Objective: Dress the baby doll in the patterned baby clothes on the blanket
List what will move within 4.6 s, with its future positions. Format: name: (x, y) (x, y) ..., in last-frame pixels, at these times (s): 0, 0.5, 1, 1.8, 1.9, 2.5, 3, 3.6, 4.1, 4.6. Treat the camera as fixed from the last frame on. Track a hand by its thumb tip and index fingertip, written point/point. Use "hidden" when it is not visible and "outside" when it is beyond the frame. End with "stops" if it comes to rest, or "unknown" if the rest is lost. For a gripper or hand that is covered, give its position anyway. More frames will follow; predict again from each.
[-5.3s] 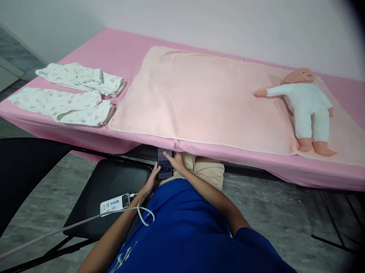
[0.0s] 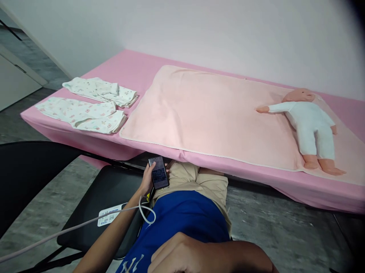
black smartphone: (159, 172) (153, 173) (145, 169) (172, 173) stops
left hand: (157, 162)/(158, 160) (148, 161)/(156, 162) (135, 159)/(147, 156) (166, 160)/(173, 157) (166, 162)/(173, 158) stops

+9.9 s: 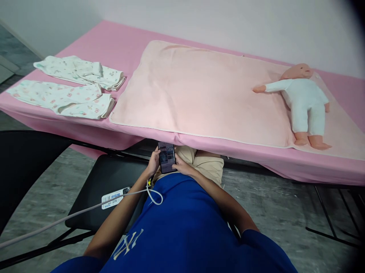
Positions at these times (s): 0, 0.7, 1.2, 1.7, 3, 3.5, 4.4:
black smartphone: (168, 157) (168, 157) (168, 157) (168, 157) (168, 157) (168, 157) (151, 160)
left hand: (161, 150)/(166, 144) (161, 150)/(166, 143) (161, 150)/(167, 144) (161, 150)/(166, 144) (161, 150)/(166, 144) (162, 151)/(167, 144) (144, 155)/(151, 144)
right hand: (169, 166)/(166, 150) (168, 167)/(167, 150) (169, 160)/(167, 149) (169, 164)/(167, 149) (170, 160)/(167, 149) (169, 164)/(166, 152) (155, 167)/(151, 150)

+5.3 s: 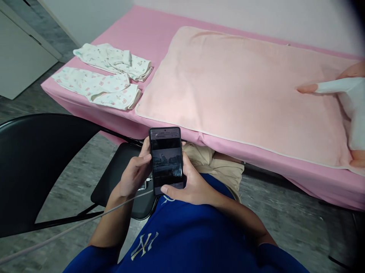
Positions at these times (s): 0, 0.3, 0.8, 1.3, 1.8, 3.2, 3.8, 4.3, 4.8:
black smartphone: (167, 160) (168, 158) (171, 159) (175, 157) (178, 156) stops
left hand: (154, 153)/(168, 136) (154, 155)/(167, 136) (158, 153)/(170, 134) (162, 150)/(174, 132) (163, 149)/(176, 131) (167, 153)/(175, 131) (169, 152)/(178, 132) stops
right hand: (161, 190)/(165, 148) (156, 196)/(169, 142) (164, 185)/(172, 144) (184, 166)/(175, 143) (186, 173)/(178, 147) (188, 179)/(179, 147) (189, 177)/(180, 147) (192, 177)/(180, 145) (188, 181)/(180, 143)

